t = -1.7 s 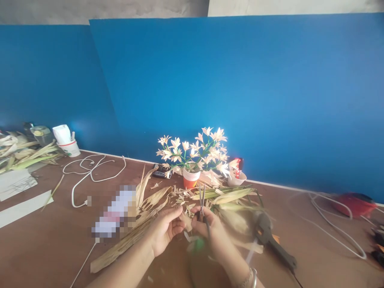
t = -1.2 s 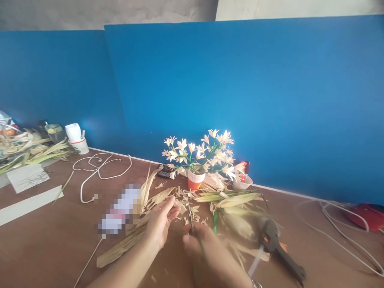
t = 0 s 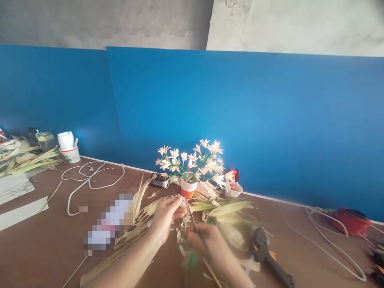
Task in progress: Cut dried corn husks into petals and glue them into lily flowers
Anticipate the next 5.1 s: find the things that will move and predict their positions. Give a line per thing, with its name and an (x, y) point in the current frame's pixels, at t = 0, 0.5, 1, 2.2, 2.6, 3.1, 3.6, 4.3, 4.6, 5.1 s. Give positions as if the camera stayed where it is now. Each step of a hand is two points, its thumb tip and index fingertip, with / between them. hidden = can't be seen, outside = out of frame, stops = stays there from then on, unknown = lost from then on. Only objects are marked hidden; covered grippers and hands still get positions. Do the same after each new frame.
left hand: (184, 197)/(184, 201) (189, 194)/(189, 200) (187, 193)/(191, 198) (187, 193)/(191, 201) (188, 197)/(190, 207) (189, 201)/(188, 206) (186, 209)/(184, 210) (186, 200)/(183, 204) stops
right hand: (187, 233)/(189, 242) (191, 234)/(196, 244) (193, 235)/(195, 245) (192, 239)/(191, 247) (189, 239)/(191, 253) (193, 239)/(195, 251) (195, 234)/(194, 243) (193, 238)/(194, 246) (197, 240)/(194, 245) (197, 239)/(194, 244)

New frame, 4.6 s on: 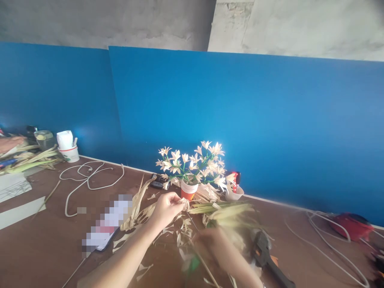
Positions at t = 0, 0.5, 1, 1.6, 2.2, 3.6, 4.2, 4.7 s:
left hand: (186, 203)/(181, 207) (187, 204)/(182, 207) (186, 205)/(182, 207) (187, 203)/(184, 204) (185, 201)/(184, 201) stops
right hand: (197, 243)/(195, 248) (197, 242)/(195, 247) (200, 244)/(195, 248) (202, 244)/(200, 252) (205, 246)/(202, 252) (203, 243)/(199, 248) (202, 242)/(198, 244) (202, 242)/(196, 246)

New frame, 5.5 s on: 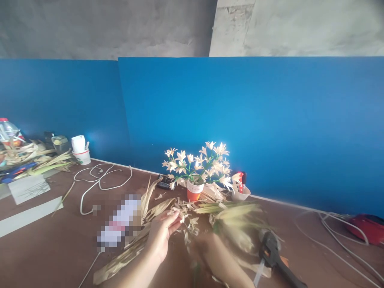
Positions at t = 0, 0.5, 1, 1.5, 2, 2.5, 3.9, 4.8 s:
black-handled scissors: (190, 235) (189, 236) (190, 237) (191, 237) (205, 239) (211, 230) hidden (154, 224)
folded corn husk piece: (181, 216) (181, 218) (181, 219) (180, 216) (170, 208) hidden hidden hidden
left hand: (179, 212)/(178, 213) (177, 216)/(177, 213) (177, 216)/(177, 214) (176, 216)/(176, 213) (172, 214)/(174, 210) (179, 217)/(181, 216) (166, 225)/(180, 221) (185, 235)/(192, 235)
right hand: (197, 250)/(195, 260) (194, 252)/(195, 264) (193, 256)/(190, 262) (199, 260)/(196, 267) (207, 252)/(204, 246) (205, 234)/(209, 230) (205, 243)/(197, 245) (197, 235)/(199, 246)

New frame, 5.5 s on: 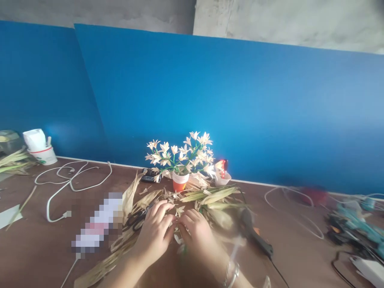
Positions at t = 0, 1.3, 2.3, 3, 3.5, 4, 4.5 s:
left hand: (170, 222)/(176, 222) (164, 210)/(168, 216) (173, 220)/(175, 220) (162, 215)/(163, 224) (160, 217)/(161, 226) (158, 225)/(171, 223) (168, 218)/(170, 221)
right hand: (182, 224)/(179, 229) (188, 218)/(181, 211) (186, 220)/(181, 226) (182, 225)/(177, 223) (172, 231)/(172, 229) (192, 221)/(189, 226) (204, 235)/(196, 229)

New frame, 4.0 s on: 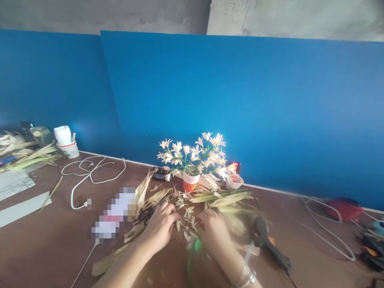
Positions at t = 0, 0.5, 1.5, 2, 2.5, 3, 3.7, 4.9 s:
thin wooden stick: hidden hidden (230, 236) (210, 235) (210, 239) (211, 243) (198, 231) (219, 234)
small corn husk petal: hidden (182, 223) (182, 213) (186, 213) (186, 217) (180, 215) (184, 214) (178, 210)
left hand: (167, 223)/(180, 222) (177, 217)/(180, 220) (183, 214)/(181, 213) (185, 220)/(188, 221) (187, 220)/(190, 230) (183, 217)/(181, 227) (186, 215)/(187, 227) (179, 212)/(177, 223)
right hand: (201, 223)/(197, 228) (213, 238)/(204, 231) (206, 229)/(198, 219) (189, 220)/(183, 220) unknown

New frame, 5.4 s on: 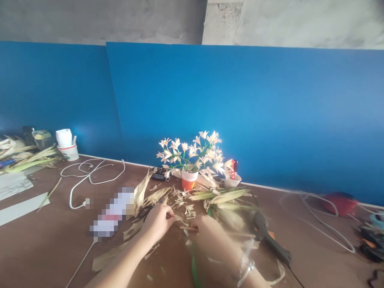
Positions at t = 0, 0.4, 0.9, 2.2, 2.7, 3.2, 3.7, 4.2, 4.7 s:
thin wooden stick: (207, 231) (206, 231) (207, 226) (200, 225) (197, 225) (194, 225) (192, 223) (205, 217) (192, 224)
small corn husk petal: (179, 220) (177, 219) (186, 212) (185, 210) (183, 209) (181, 209) stops
left hand: (173, 218)/(174, 222) (169, 217)/(175, 217) (184, 217)/(186, 219) (186, 213)/(186, 218) (183, 214)/(186, 217) (181, 212)/(183, 223) (181, 211)/(179, 227) (180, 211)/(179, 227) (180, 208)/(177, 222)
right hand: (198, 236)/(196, 242) (197, 233)/(193, 236) (189, 220)/(193, 228) (190, 219)/(189, 229) unknown

